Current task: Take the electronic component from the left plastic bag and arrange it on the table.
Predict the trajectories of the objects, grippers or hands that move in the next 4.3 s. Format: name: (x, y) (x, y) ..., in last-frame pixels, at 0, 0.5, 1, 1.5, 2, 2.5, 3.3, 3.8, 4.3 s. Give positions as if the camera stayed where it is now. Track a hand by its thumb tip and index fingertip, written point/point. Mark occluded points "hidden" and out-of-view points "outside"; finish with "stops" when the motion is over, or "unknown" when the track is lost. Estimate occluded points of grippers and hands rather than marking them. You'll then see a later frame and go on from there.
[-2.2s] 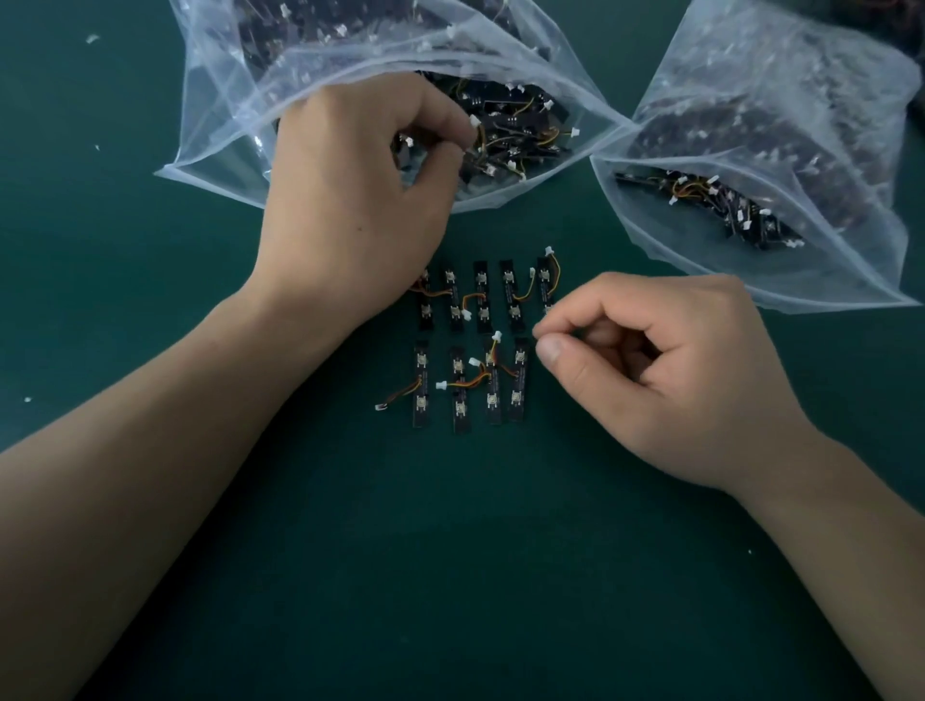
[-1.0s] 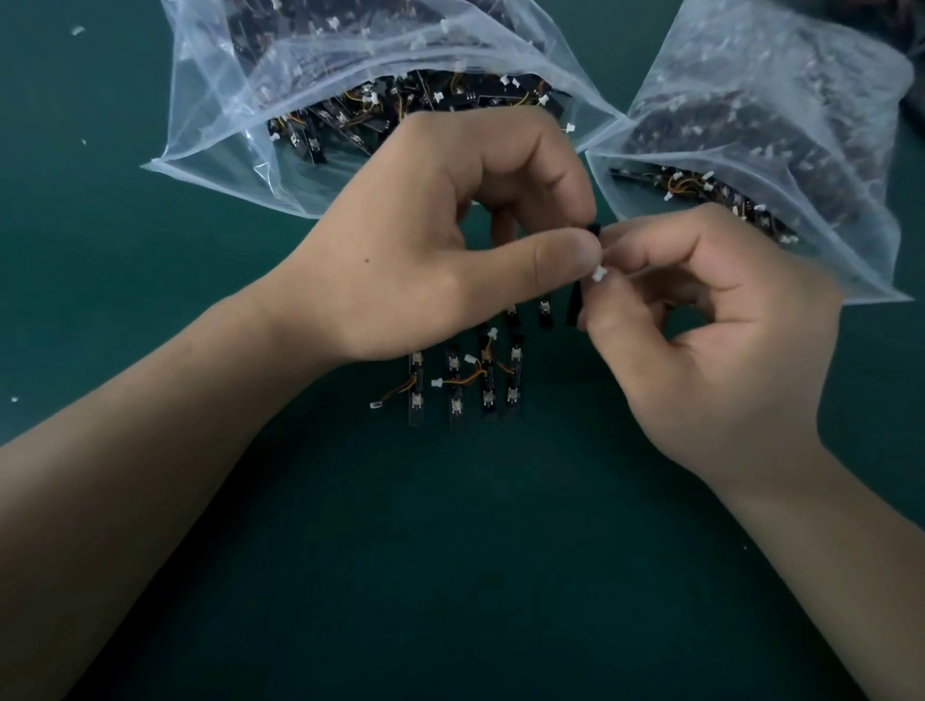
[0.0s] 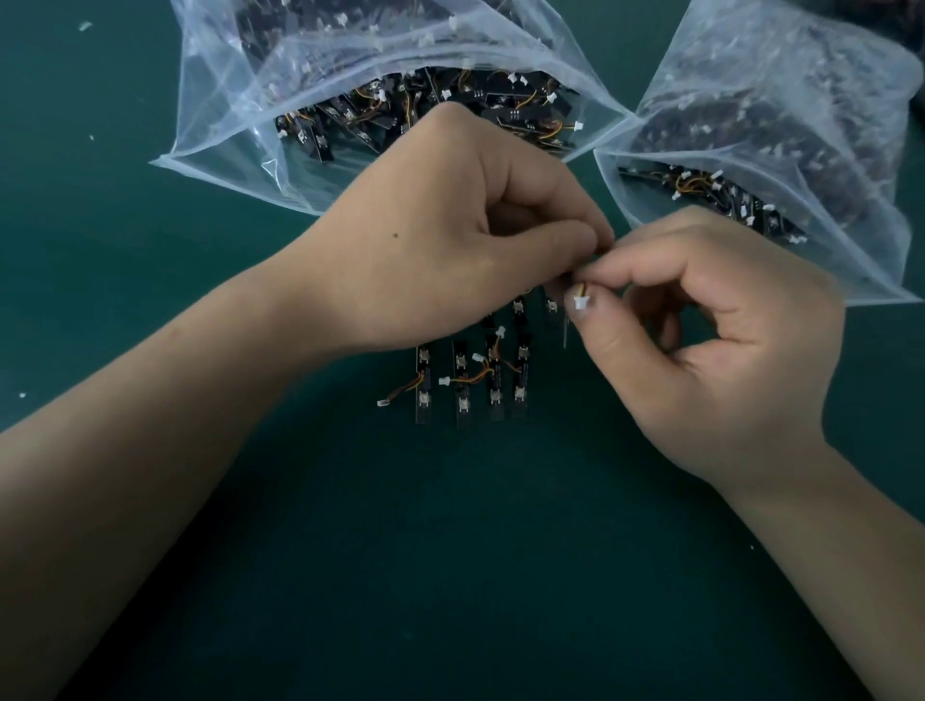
black circuit strip with orange wire: (568, 301) (569, 384) (563, 391) (557, 381) (561, 379) (555, 380) stops
left hand: (554, 244)/(576, 260) (495, 134)/(520, 170) (463, 117)/(490, 158) (476, 134)/(499, 176) (467, 126)/(493, 165) (475, 129)/(493, 171) (471, 134)/(492, 179) (467, 126)/(488, 171) (462, 128)/(484, 173)
right hand: (588, 280)/(586, 297) (567, 367)/(582, 379) (559, 370)/(567, 382) (558, 364)/(559, 360) (571, 380)/(558, 356) (569, 369)/(572, 358) (545, 379)/(571, 377) stops

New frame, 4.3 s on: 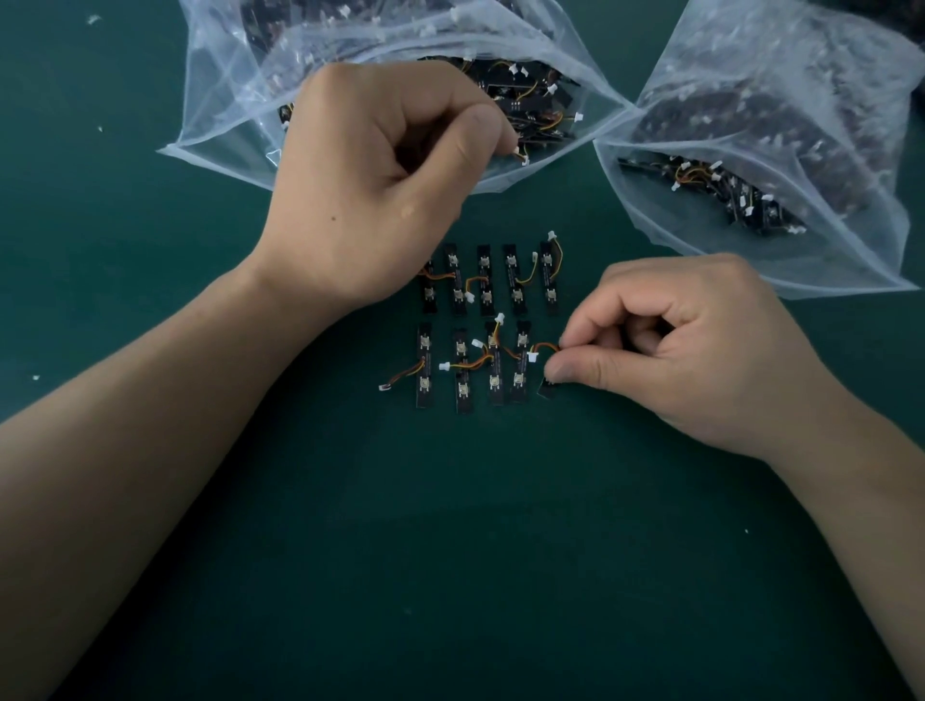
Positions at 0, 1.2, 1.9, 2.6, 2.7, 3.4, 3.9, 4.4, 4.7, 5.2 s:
bunch of black wired circuit strips: (483, 321) (483, 321) (483, 321) (489, 320) (496, 320) (513, 314) (518, 313) (528, 329) (532, 337) (536, 346)
left hand: (465, 115)/(487, 160) (465, 108)/(487, 152) (435, 91)/(461, 137) (477, 160)/(479, 205) (492, 169)/(496, 211) (492, 202)/(475, 233) (476, 222)/(524, 202) (473, 221)/(519, 225) (474, 221)/(519, 221) (492, 243)/(537, 261)
right hand: (546, 369)/(569, 365) (626, 251)/(623, 256) (599, 278)/(595, 280) (576, 286)/(551, 278) (578, 285)/(554, 270) (565, 268)/(533, 252) (556, 269)/(541, 219) (577, 289)/(594, 307) (569, 291)/(579, 254) (592, 268)/(589, 261)

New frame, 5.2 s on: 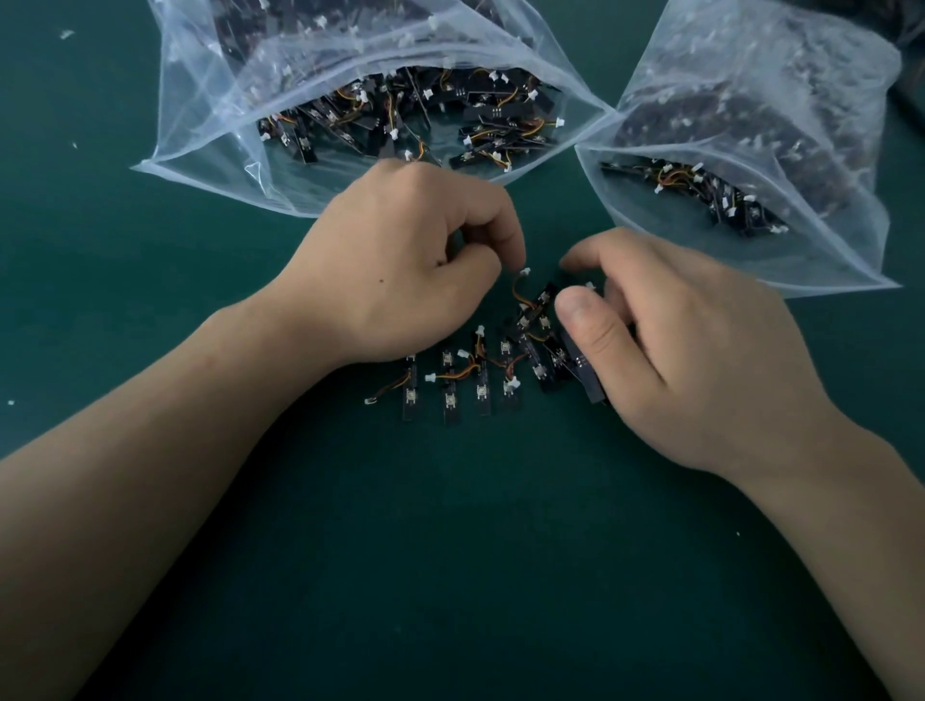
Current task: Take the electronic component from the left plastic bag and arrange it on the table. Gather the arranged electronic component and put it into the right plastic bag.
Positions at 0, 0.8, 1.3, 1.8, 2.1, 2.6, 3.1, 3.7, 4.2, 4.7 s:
bunch of black wired circuit strips: (520, 350) (520, 350) (521, 362) (521, 359) (523, 361) (530, 363) (516, 358) (506, 338) (536, 285) (536, 275)
left hand: (474, 251)/(520, 268) (480, 254)/(538, 258) (496, 268)/(546, 278) (505, 291)/(561, 300) (501, 317)/(533, 310) (549, 321)/(539, 301) (526, 206)/(527, 270) (470, 110)/(505, 222) (494, 137)/(506, 208) (523, 186)/(484, 241)
right hand: (574, 275)/(572, 267) (528, 444)/(539, 256) (524, 423)/(538, 242) (521, 415)/(540, 236) (515, 407)/(539, 241) (516, 406)/(536, 246) (489, 394)/(557, 229) (447, 339)/(547, 224) (495, 309)/(573, 272) (517, 295)/(565, 267)

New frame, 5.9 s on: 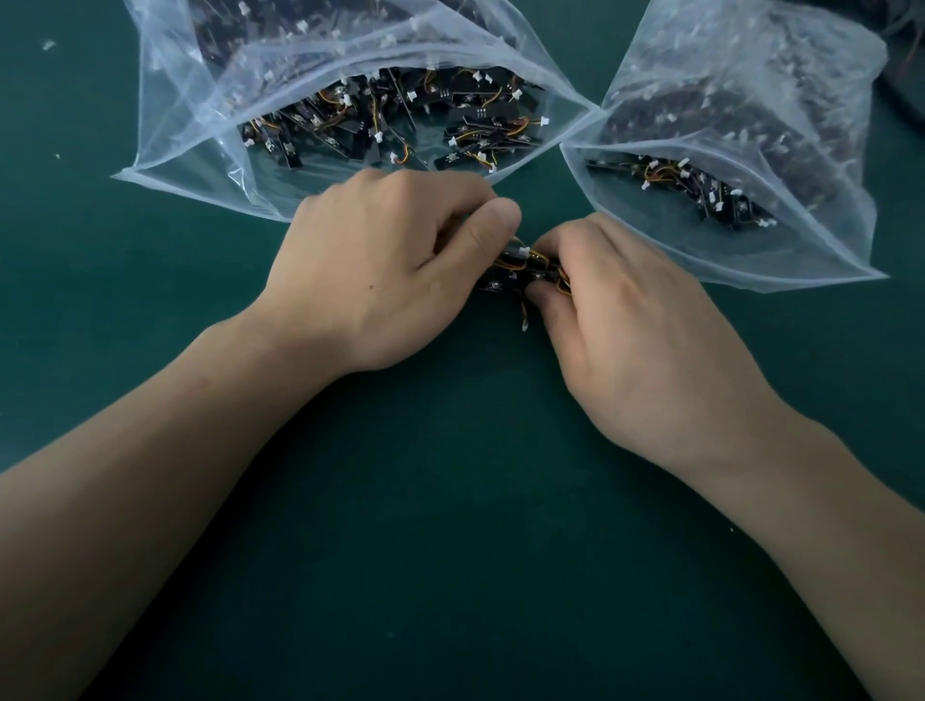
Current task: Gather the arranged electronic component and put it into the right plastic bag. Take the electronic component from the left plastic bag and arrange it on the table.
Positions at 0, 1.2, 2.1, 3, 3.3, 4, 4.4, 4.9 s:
bunch of black wired circuit strips: (529, 270) (629, 186) (621, 171) hidden hidden hidden hidden hidden
black circuit strip with orange wire: (503, 288) (531, 298) (529, 292) (590, 198) (621, 204) stops
left hand: (504, 184)/(484, 227) (512, 291)/(516, 285) (509, 273)/(504, 273) (493, 231)/(514, 202) (459, 190)/(488, 195) (382, 226)/(438, 209) (362, 222)/(401, 214) (382, 234)/(382, 143)
right hand: (536, 286)/(545, 269) (665, 209)/(654, 195) (606, 236)/(621, 187) (627, 196)/(639, 219) (673, 209)/(659, 196) (453, 204)/(443, 153) (444, 214)/(441, 147) (439, 248)/(425, 241)

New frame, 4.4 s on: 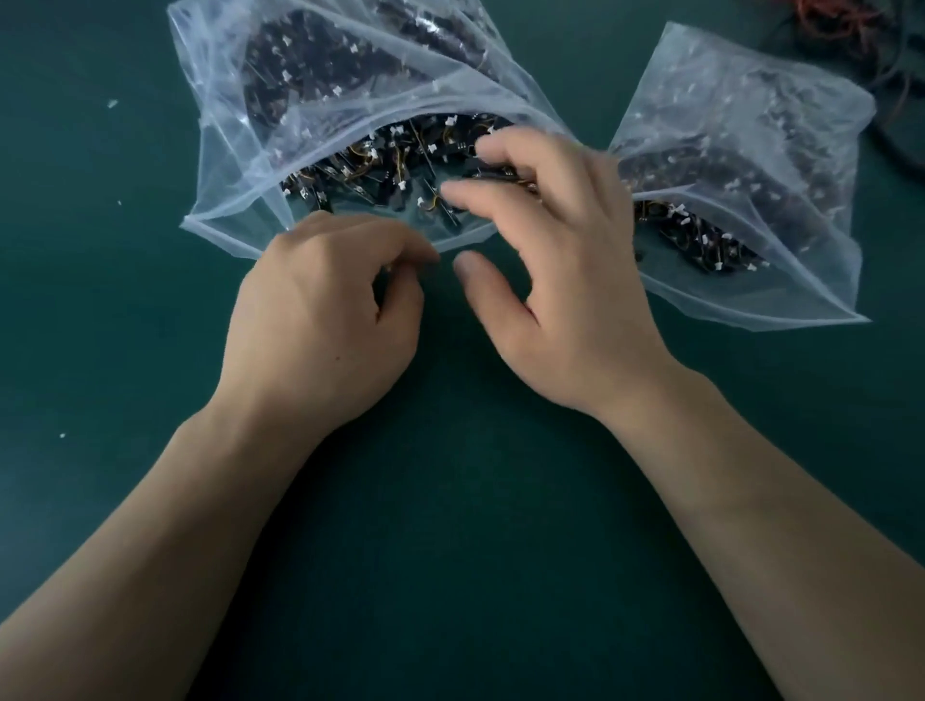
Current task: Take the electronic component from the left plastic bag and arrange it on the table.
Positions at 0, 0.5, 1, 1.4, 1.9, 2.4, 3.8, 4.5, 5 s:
black circuit strip with orange wire: hidden hidden (416, 319) (420, 312) (426, 315) (451, 323) (515, 240) (537, 239) hidden
black circuit strip with orange wire: hidden hidden hidden hidden hidden hidden (445, 319) (430, 307) (432, 302)
black circuit strip with orange wire: hidden hidden (482, 293) (513, 293) (514, 305) stops
left hand: (389, 265)/(423, 257) (406, 276)/(407, 194) (367, 293)/(427, 286) (392, 311)/(428, 297) (444, 334)/(438, 278) (409, 304)/(427, 290) (455, 332)/(451, 315) (402, 295)/(430, 291) (414, 320)/(435, 278)
right hand: (462, 259)/(460, 199) (456, 288)/(444, 280) (491, 269)/(466, 259) (535, 297)/(499, 270) (498, 306)/(473, 276) (474, 317)/(447, 274) (524, 239)/(513, 240) (521, 242)/(506, 201) (512, 246)/(497, 239)

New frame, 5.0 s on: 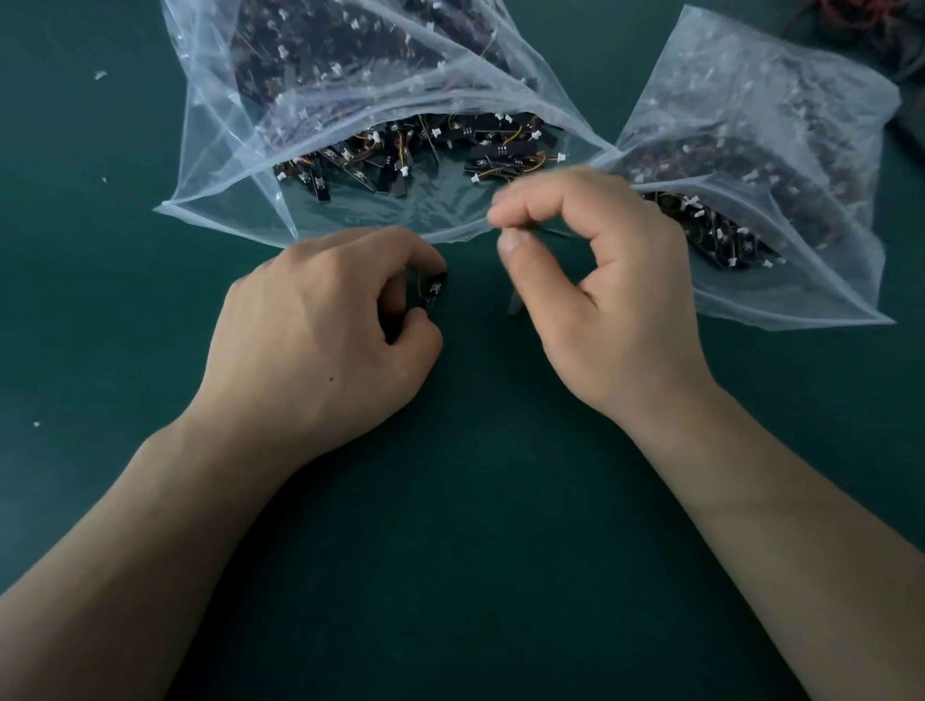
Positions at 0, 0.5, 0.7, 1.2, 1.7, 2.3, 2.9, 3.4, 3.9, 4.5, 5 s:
black circuit strip with orange wire: hidden hidden hidden hidden hidden hidden hidden hidden hidden (526, 282) (524, 246)
black circuit strip with orange wire: (431, 292) (487, 267) (491, 270) (458, 237) (477, 278) (467, 293) (461, 276) (456, 304) (453, 304) stops
black circuit strip with orange wire: hidden hidden hidden (436, 294) (436, 294) (436, 294) hidden hidden (427, 298) (422, 309) (422, 311)
left hand: (411, 311)/(434, 267) (442, 276)/(437, 227) (430, 271)/(434, 276) (405, 254)/(393, 292) (429, 309)/(450, 237) (464, 321)/(466, 253) (455, 284)/(461, 214) (440, 303)/(457, 305) (432, 311)/(451, 274) (465, 324)/(454, 283) (464, 321)/(449, 282)
right hand: (517, 235)/(502, 227) (476, 265)/(472, 258) (479, 285)/(480, 276) (460, 267)/(497, 258) (498, 256)/(480, 248) (492, 292)/(491, 290) (479, 259)/(469, 259) (492, 288)/(481, 296) (482, 294)/(473, 297) (534, 281)/(507, 260) (524, 241)/(524, 218)

